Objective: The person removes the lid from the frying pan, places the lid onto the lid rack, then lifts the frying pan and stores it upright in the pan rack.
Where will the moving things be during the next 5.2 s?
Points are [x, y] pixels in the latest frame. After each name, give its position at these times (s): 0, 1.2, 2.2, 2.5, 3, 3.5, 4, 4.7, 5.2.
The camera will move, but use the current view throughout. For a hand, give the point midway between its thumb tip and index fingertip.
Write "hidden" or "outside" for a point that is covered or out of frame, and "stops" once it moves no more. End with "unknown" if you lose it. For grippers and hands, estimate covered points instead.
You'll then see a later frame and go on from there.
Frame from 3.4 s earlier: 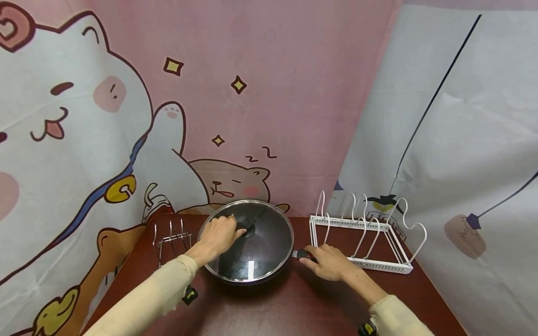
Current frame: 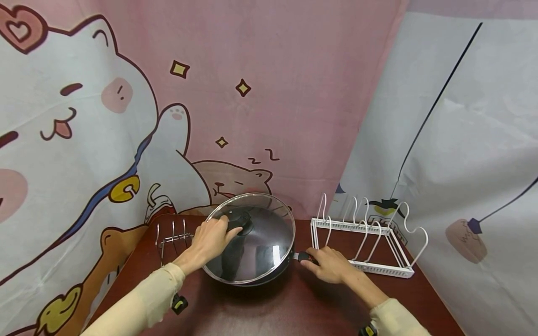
glass pan lid with black handle: [249, 236] [251, 232] [252, 231] [252, 230] [253, 229] [253, 227] [252, 225] stops

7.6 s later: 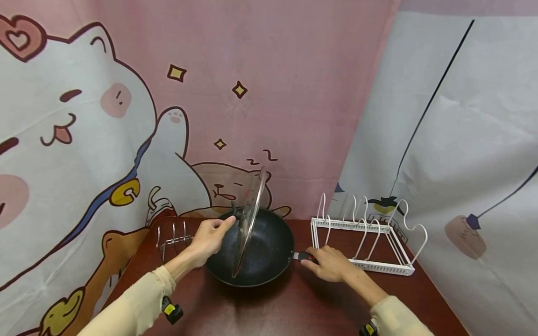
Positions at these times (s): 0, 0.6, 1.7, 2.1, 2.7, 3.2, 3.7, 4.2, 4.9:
glass pan lid with black handle: [248, 222] [246, 221] [240, 218] [234, 215] [224, 212] [216, 210] [210, 207] [204, 205] [192, 202]
left hand: [238, 228] [236, 226] [231, 223] [227, 221] [215, 219] [206, 220] [201, 218] [193, 217] [181, 216]

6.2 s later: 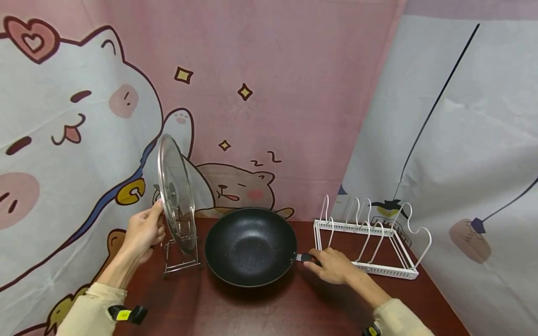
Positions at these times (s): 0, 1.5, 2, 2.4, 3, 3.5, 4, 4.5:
glass pan lid with black handle: [176, 194] [159, 197] [158, 199] [156, 200] [155, 201] stops
left hand: [165, 211] [152, 212] [150, 213] [148, 215] [147, 217] [147, 218] [146, 219] [143, 221]
right hand: [314, 264] [314, 264] [314, 264] [314, 264] [313, 262] [310, 258] [307, 253] [297, 248]

